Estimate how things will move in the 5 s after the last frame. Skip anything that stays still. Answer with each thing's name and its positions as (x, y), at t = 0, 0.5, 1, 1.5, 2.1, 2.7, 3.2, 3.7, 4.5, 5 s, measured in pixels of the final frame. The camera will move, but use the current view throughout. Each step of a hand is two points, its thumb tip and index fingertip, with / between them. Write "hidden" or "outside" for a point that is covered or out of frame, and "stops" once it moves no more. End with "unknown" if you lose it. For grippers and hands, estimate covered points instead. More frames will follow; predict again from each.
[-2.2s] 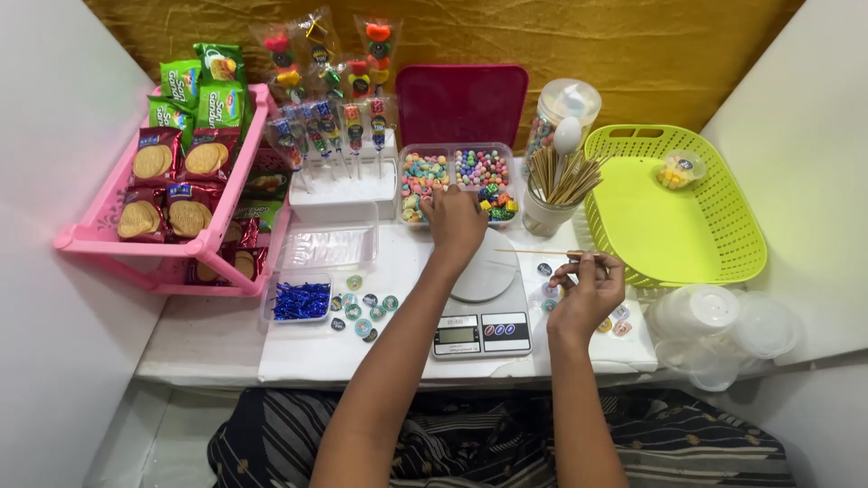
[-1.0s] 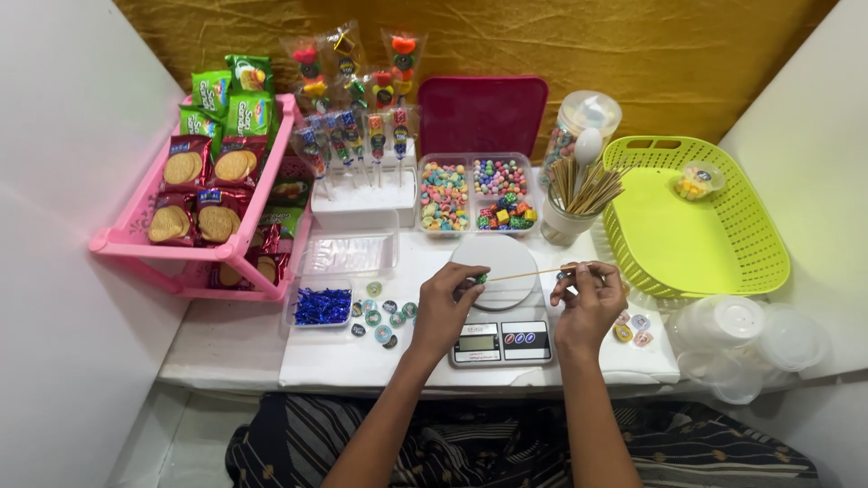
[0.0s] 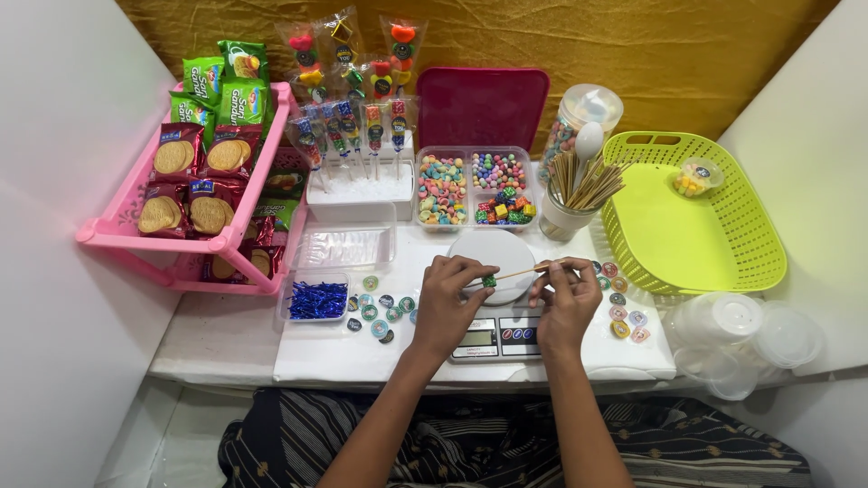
wooden skewer: (526, 271) (511, 276) (505, 285) (511, 290) (536, 287) (535, 285) (534, 285) (535, 284) (524, 296) (523, 298)
green dice bead: (488, 281) (486, 278) (492, 284) (510, 289) (533, 286) (534, 284) (531, 283) (533, 282) (522, 295) (521, 297)
left hand: (491, 287)/(498, 267) (488, 288)/(493, 262) (492, 293)/(500, 267) (503, 299)/(519, 269) (491, 210)/(489, 201) (489, 193)/(491, 189) (506, 192)/(518, 178) (521, 189)/(534, 183) (492, 279)/(499, 262) (491, 278)/(499, 261)
right hand: (556, 262)/(559, 264) (543, 266)/(545, 259) (518, 283)/(517, 279) (508, 296)/(504, 294) (538, 293)/(535, 289) (539, 291)/(534, 289) (540, 291)/(533, 288) (538, 291)/(534, 288) (530, 301)/(525, 304) (528, 302)/(523, 306)

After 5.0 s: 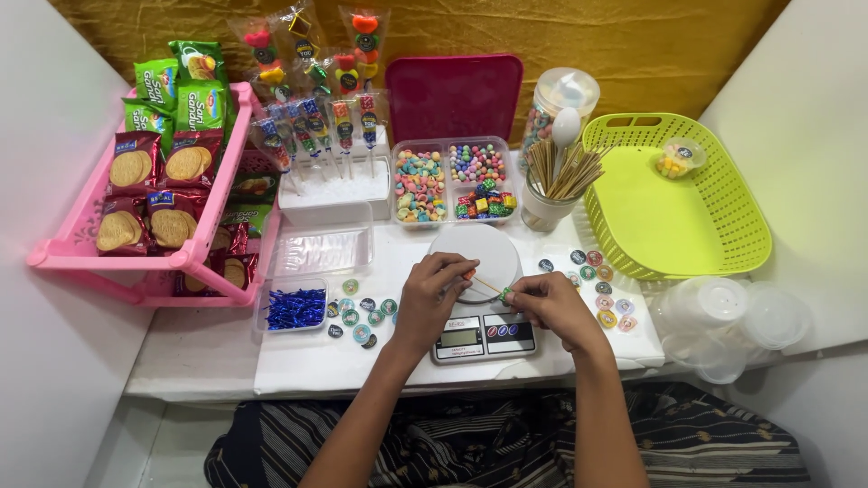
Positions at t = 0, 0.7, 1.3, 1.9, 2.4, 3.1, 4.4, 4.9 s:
wooden skewer: (506, 296) (506, 296) (506, 297) (521, 288) (525, 286) (504, 289) (513, 287) (524, 281)
green dice bead: (505, 294) (504, 295) (514, 291) (523, 288) (526, 286) (504, 290) (512, 287) (523, 282)
orange dice bead: (469, 274) (491, 292) (495, 295) (514, 284) (516, 282) (493, 282) (503, 278) (513, 274)
yellow dice bead: (481, 205) (481, 205) (481, 205) hidden hidden (467, 257) (495, 272) (504, 266)
left hand: (471, 278)/(478, 260) (493, 298)/(504, 283) (499, 305)/(507, 276) (502, 220)/(503, 204) (510, 201)/(511, 191) (468, 271)/(466, 252) (490, 280)/(491, 260) (483, 271)/(483, 244)
right hand: (511, 299)/(506, 304) (506, 299)/(502, 303) (508, 297)/(505, 299) (525, 288)/(523, 290) (528, 286)/(526, 288) (505, 288)/(499, 287) (515, 284)/(508, 283) (525, 281)/(519, 279)

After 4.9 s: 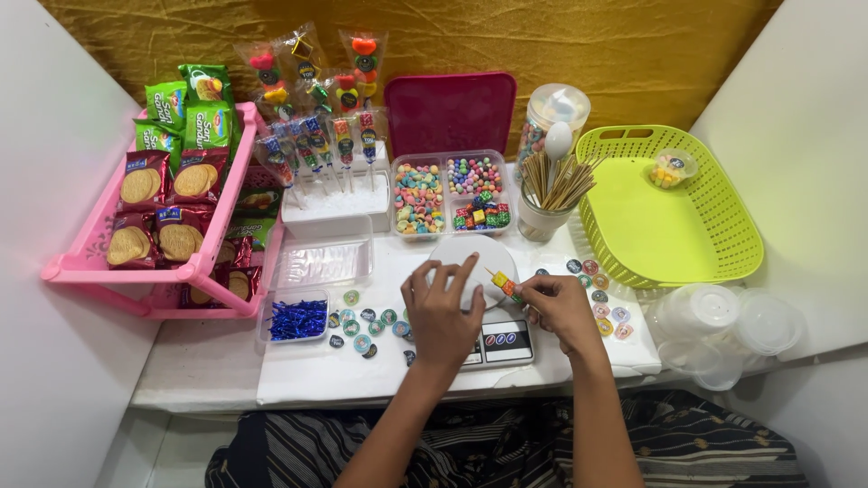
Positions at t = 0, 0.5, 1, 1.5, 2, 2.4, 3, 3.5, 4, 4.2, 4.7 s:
left hand: (478, 285)/(477, 259) (453, 215)/(456, 208) (455, 207)/(454, 204) (456, 205)/(459, 202) (456, 207)/(460, 204) (458, 206)/(462, 204) (456, 209)/(461, 205) (456, 202)/(460, 204) (457, 208)/(460, 208) (483, 198)/(492, 195) (496, 200)/(494, 196)

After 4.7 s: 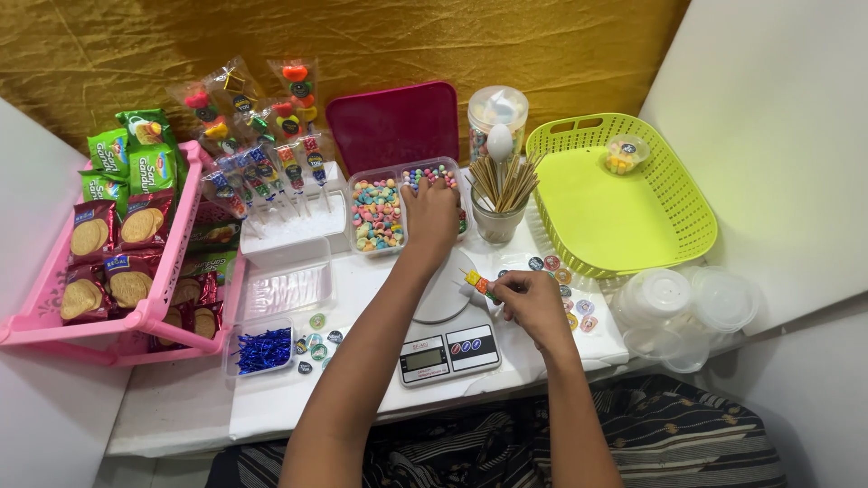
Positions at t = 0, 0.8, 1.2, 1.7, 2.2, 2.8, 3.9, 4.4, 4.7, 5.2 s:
wooden skewer: (492, 293) (494, 298) (480, 311) (478, 311) (476, 311) (474, 310) (471, 315) (462, 302) stops
green dice bead: (491, 293) (494, 298) (480, 311) (477, 311) (474, 311) (473, 310) (472, 314) (458, 302) stops
orange dice bead: (481, 285) (484, 290) (470, 305) (467, 305) (464, 303) (462, 302) (459, 311) (447, 302) stops
yellow dice bead: (472, 278) (473, 282) (459, 300) (457, 299) (454, 297) (452, 295) (447, 305) (435, 303) stops
red dice bead: hidden (438, 264) (430, 290) (433, 286) (434, 288) (440, 290) (435, 303) (423, 303) stops
left hand: (456, 207)/(454, 203) (433, 266)/(444, 253) (423, 288)/(436, 279) (429, 290)/(434, 283) (437, 293)/(430, 284) (439, 296)/(435, 289) (438, 311)/(443, 290) (432, 309)/(431, 291) (425, 316)/(424, 292) (426, 323)/(418, 282)
right hand: (494, 293)/(490, 293) (496, 296)/(489, 296) (482, 310)/(480, 313) (478, 310)/(476, 313) (477, 310)/(474, 312) (474, 307)/(471, 308) (473, 308)/(469, 308) (462, 313)/(462, 291) (476, 307)/(467, 300) (476, 307)/(467, 303)

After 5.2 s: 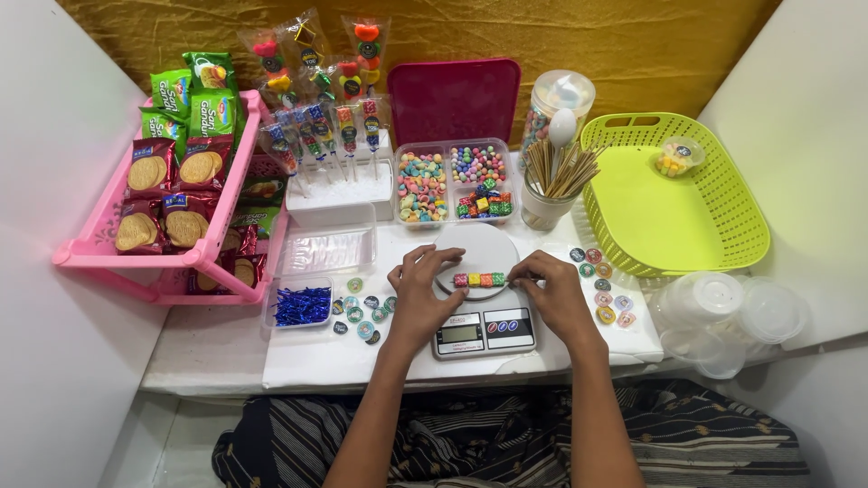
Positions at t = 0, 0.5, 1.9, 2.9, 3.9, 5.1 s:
left hand: (467, 293)/(464, 253) (470, 291)/(470, 255) (485, 290)/(488, 254) (319, 252)/(320, 244) (319, 255)/(312, 222) (303, 226)/(306, 209)

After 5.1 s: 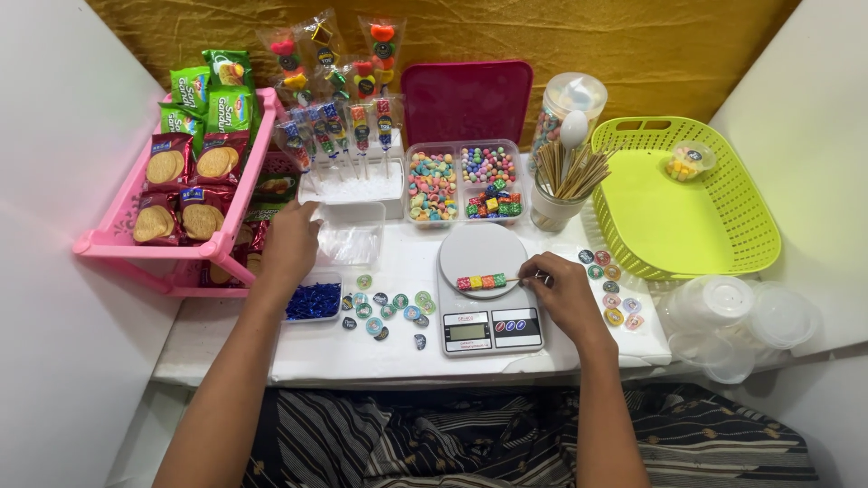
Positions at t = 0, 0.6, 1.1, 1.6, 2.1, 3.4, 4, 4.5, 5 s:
small clear plastic bag: (345, 241) (343, 239) (347, 222) (350, 215) (461, 252) (477, 278) (473, 262) (474, 264) (472, 276)
left hand: (316, 224)/(319, 207) (325, 214)/(327, 238) (328, 210)/(357, 205) (322, 212)/(328, 212) (431, 258)/(435, 256) (440, 265)/(445, 290) (433, 262)/(440, 289) (434, 260)/(442, 285) (452, 279)/(457, 271)
right hand: (525, 283)/(518, 277) (526, 283)/(519, 277) (524, 282)/(518, 275) (523, 285)/(518, 275) (510, 273)/(501, 235) (516, 261)/(513, 280) (505, 273)/(510, 251) (513, 272)/(515, 256) (501, 281)/(491, 292)

